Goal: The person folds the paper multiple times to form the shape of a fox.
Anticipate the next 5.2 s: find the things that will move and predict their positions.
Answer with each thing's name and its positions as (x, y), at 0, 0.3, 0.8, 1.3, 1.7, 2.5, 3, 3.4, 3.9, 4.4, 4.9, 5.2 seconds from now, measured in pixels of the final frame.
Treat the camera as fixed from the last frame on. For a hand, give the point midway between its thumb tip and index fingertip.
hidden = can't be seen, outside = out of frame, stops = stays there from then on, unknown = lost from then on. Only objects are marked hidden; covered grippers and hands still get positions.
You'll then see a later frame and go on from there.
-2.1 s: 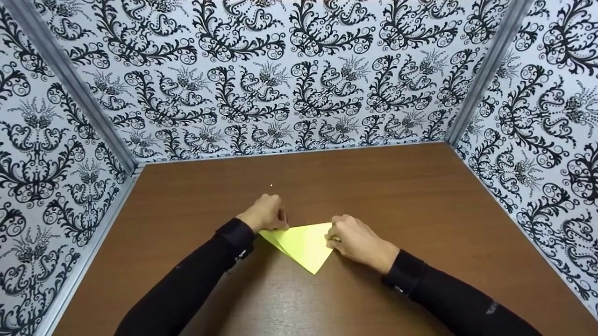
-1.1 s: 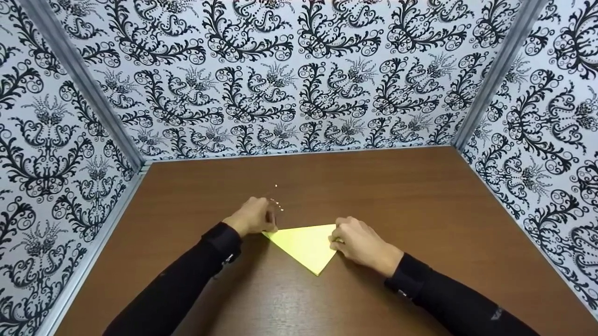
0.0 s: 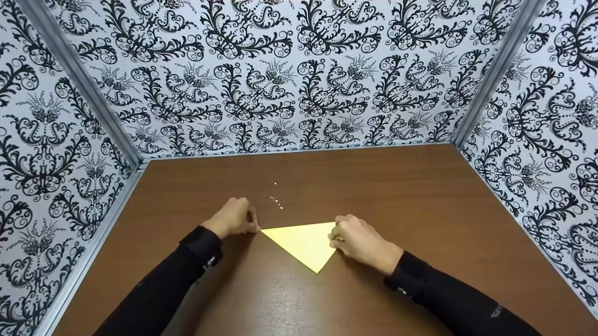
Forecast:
yellow origami paper: (309, 243) (309, 243) (310, 243) (313, 243) (313, 242) (312, 242) (311, 227) (311, 212) (310, 212) (314, 221) (310, 218) (303, 216)
left hand: (258, 231) (259, 228) (283, 231) (297, 236) (296, 237) (297, 234) (294, 219) (297, 210) (300, 209) (310, 212) (300, 214) (296, 216)
right hand: (332, 245) (332, 245) (332, 245) (332, 245) (332, 247) (332, 245) (332, 220) (321, 203) (318, 209) (316, 215) (320, 215) (326, 214)

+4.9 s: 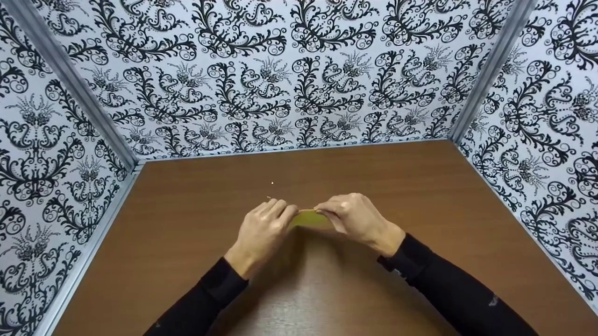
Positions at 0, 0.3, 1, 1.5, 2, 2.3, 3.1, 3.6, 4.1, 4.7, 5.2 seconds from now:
yellow origami paper: (307, 217) (300, 216) (295, 211) (293, 204) (296, 204) (301, 206) (303, 212) (306, 214) (307, 217) (307, 213) (316, 209)
left hand: (297, 214) (293, 216) (286, 208) (281, 203) (286, 204) (295, 204) (300, 207) (305, 209) (301, 211) (288, 210) (276, 210)
right hand: (318, 215) (324, 214) (336, 205) (350, 197) (340, 189) (323, 197) (312, 207) (312, 208) (313, 209) (320, 207) (330, 204)

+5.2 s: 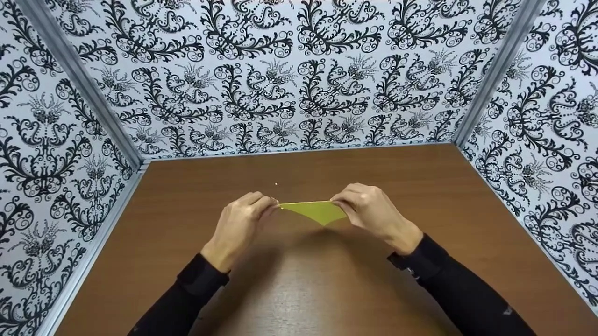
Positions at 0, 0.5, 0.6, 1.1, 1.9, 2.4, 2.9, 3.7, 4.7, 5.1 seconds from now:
yellow origami paper: (320, 210) (326, 208) (326, 208) (324, 209) (315, 231) (317, 238) (315, 240) (318, 243) stops
left hand: (280, 210) (270, 206) (270, 205) (276, 201) (293, 217) (294, 222) (289, 227) (287, 234) (304, 249) (302, 247)
right hand: (334, 205) (343, 202) (344, 202) (341, 204) (328, 217) (327, 221) (333, 223) (339, 226) (340, 225) (336, 234)

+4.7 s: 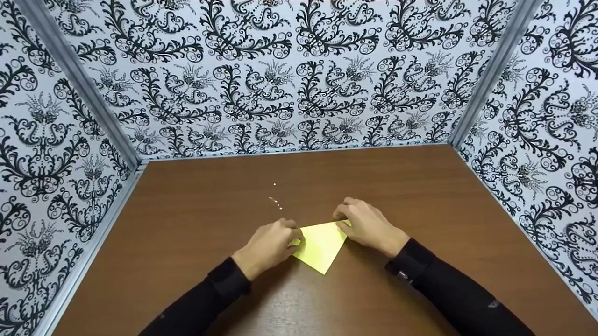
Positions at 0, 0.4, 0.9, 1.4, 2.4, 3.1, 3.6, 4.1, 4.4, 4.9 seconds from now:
right hand: (339, 225) (334, 234) (326, 260) (325, 270) (326, 269) (323, 262) (322, 260) (322, 256) (320, 248) (315, 233)

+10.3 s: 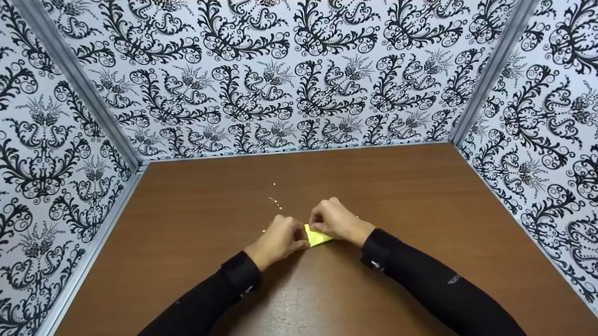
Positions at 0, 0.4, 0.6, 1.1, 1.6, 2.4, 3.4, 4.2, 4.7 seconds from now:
left hand: (309, 245) (308, 245) (307, 246) (300, 247) (292, 249) (302, 248) stops
right hand: (312, 229) (314, 229) (314, 230) (314, 229) (313, 229) (314, 229) (312, 227) (313, 245) (311, 247)

